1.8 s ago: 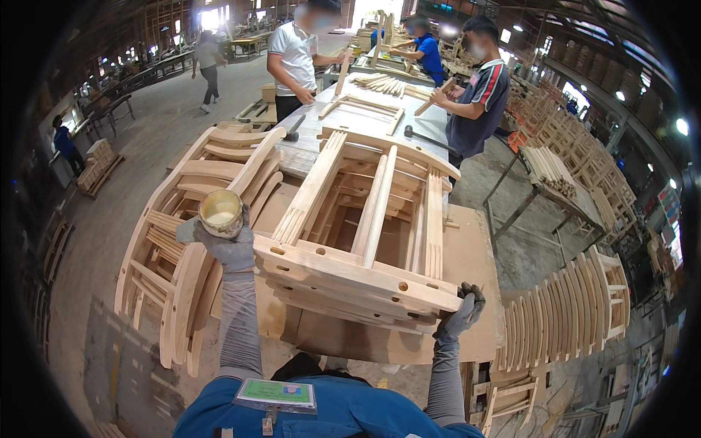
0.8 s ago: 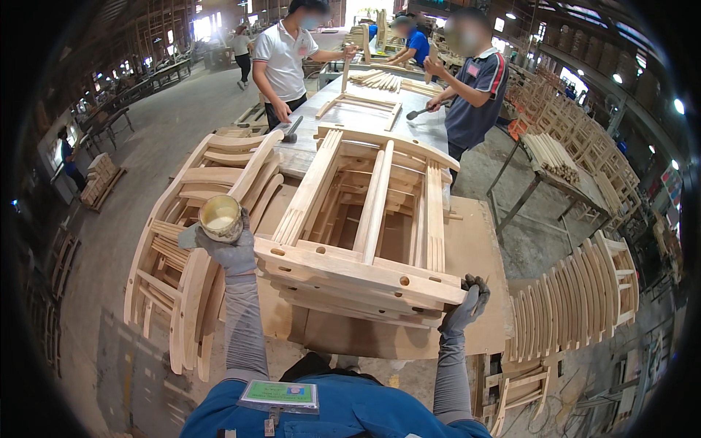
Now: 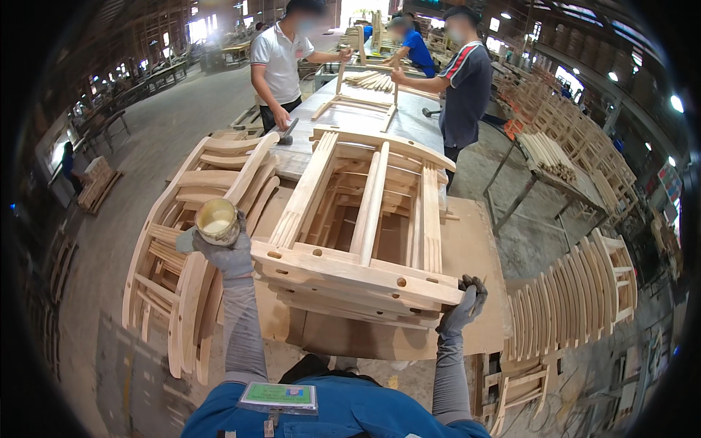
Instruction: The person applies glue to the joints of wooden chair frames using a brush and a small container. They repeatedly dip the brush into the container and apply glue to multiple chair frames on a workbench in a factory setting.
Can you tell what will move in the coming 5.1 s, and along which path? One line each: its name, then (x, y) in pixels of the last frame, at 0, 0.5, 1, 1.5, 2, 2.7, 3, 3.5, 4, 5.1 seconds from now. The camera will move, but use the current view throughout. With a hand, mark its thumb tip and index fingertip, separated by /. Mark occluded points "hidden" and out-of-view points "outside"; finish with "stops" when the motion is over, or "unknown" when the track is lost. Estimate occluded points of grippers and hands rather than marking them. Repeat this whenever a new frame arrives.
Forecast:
left hand: (189, 232)/(199, 213) (194, 228)/(200, 211) (205, 224)/(202, 212) (193, 227)/(201, 211) unknown

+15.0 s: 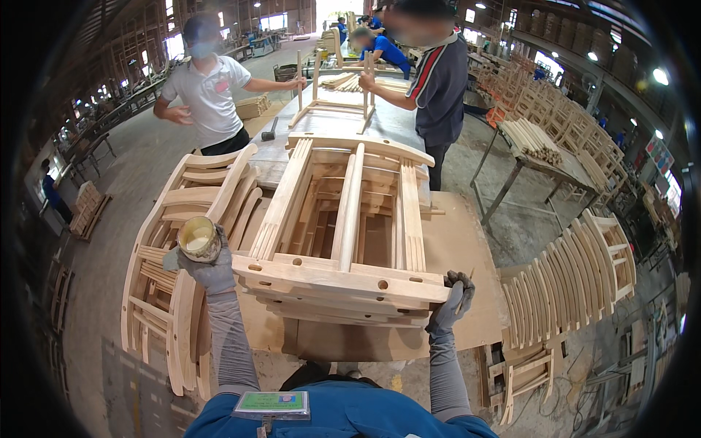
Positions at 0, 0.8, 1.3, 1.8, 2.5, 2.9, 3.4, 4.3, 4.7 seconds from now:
small glue cup: (199, 239) (200, 240) (201, 243) (212, 253) (209, 213) (225, 214) (210, 261) (282, 312) (295, 309)
thin glue brush: (471, 277) (472, 277) hidden hidden hidden hidden hidden (349, 299) (343, 280)
gray metal scraper: (172, 260) (173, 259) (168, 258) (179, 262) (176, 227) (191, 226) (174, 267) (237, 293) (255, 286)
wooden chair frame: (342, 211) (342, 211) (341, 211) (343, 200) (341, 189) (342, 199) stops
left hand: (178, 246)/(185, 230) (181, 245)/(186, 229) (178, 248)/(188, 229) (187, 260)/(202, 239) (184, 224)/(200, 205) (193, 225)/(206, 206) (182, 266)/(195, 243) (246, 302)/(274, 286) (260, 293)/(295, 284)
right hand: (462, 283)/(461, 274) (462, 283)/(461, 274) (471, 276)/(468, 270) (480, 222)/(475, 222) (452, 224)/(450, 225) (444, 231)/(441, 227) (494, 232)/(495, 220) (337, 311)/(335, 296) (355, 276)/(354, 272)

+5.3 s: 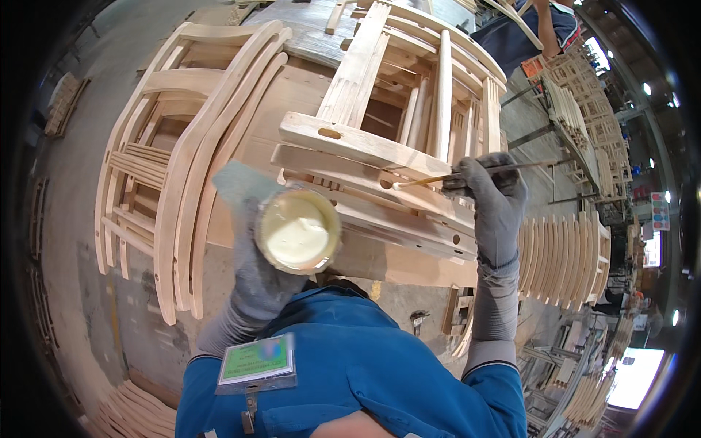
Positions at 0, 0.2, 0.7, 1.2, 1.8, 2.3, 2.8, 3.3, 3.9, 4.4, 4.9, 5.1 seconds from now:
small glue cup: (298, 230) (272, 215) (271, 203) (299, 190) (338, 181) (327, 71) (261, 59) (269, 59) (341, 57) (388, 92) (414, 90) (383, 68)
thin glue brush: (473, 173) (455, 162) (440, 163) (452, 162) (431, 157) (496, 16) (443, 12) (436, 7) (474, 19) (475, 76) (483, 90) (528, 73)
gray metal scraper: (242, 188) (217, 178) (217, 162) (241, 149) (283, 129) (271, 32) (216, 35) (220, 36) (285, 21) (330, 44) (374, 42) (345, 21)
left hand: (249, 207)/(304, 194) (223, 198)/(270, 179) (222, 183)/(270, 161) (245, 164)/(302, 153) (287, 141)/(345, 142) (276, 40)/(330, 43) (217, 47)/(257, 38) (221, 46)/(264, 41) (298, 29)/(343, 30) (349, 61)/(385, 67) (374, 51)/(417, 65) (347, 34)/(386, 50)
right hand: (470, 165)/(468, 167) (435, 161)/(441, 162) (407, 165)/(423, 167) (425, 165)/(431, 162) (462, 150)/(454, 144) (484, 7)/(472, 13) (436, 0)/(440, 7) (428, 2)/(434, 7) (476, 13)/(470, 11) (490, 74)/(483, 65) (503, 80)/(492, 82) (536, 68)/(531, 72)

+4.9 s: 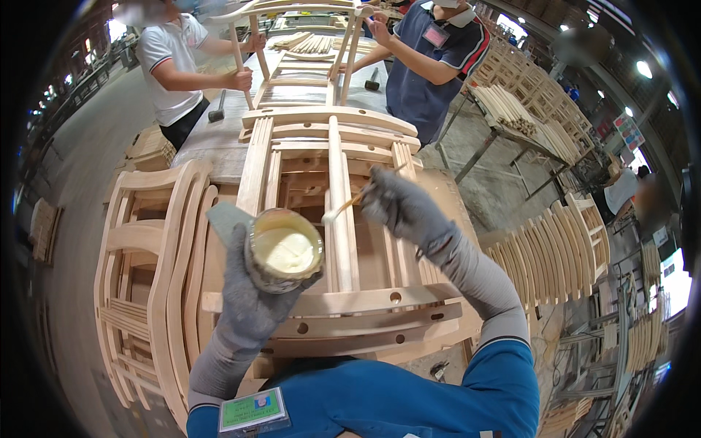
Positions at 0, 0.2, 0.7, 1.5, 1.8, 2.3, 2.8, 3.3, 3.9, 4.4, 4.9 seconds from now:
small glue cup: (284, 250) (248, 243) (183, 253) (176, 255) (176, 254) (183, 251) (281, 279) (339, 328) (352, 341) (331, 347) (325, 354)
thin glue brush: (367, 193) (427, 122) (427, 122) (410, 114) (419, 118) (434, 129) (394, 251) (415, 298) (477, 306) (481, 299) (474, 299)
gray metal scraper: (229, 222) (197, 216) (144, 233) (136, 236) (136, 236) (142, 233) (219, 245) (281, 283) (308, 305) (285, 316) (278, 324)
left hand: (232, 232)/(279, 218) (202, 233)/(247, 217) (152, 250)/(190, 230) (145, 250)/(180, 231) (143, 251)/(177, 231) (151, 250)/(187, 229) (232, 261)/(274, 245) (285, 300)/(332, 295) (308, 319)/(352, 311) (288, 333)/(328, 317) (353, 377)/(311, 324)
right hand: (385, 167)/(374, 177) (434, 111)/(430, 117) (427, 110)/(431, 113) (408, 108)/(412, 111) (414, 107)/(416, 111) (432, 118)/(430, 120) (383, 259)/(388, 245) (444, 286)/(424, 285) (499, 298)/(495, 298) (474, 299)/(476, 296) (458, 306)/(465, 304)

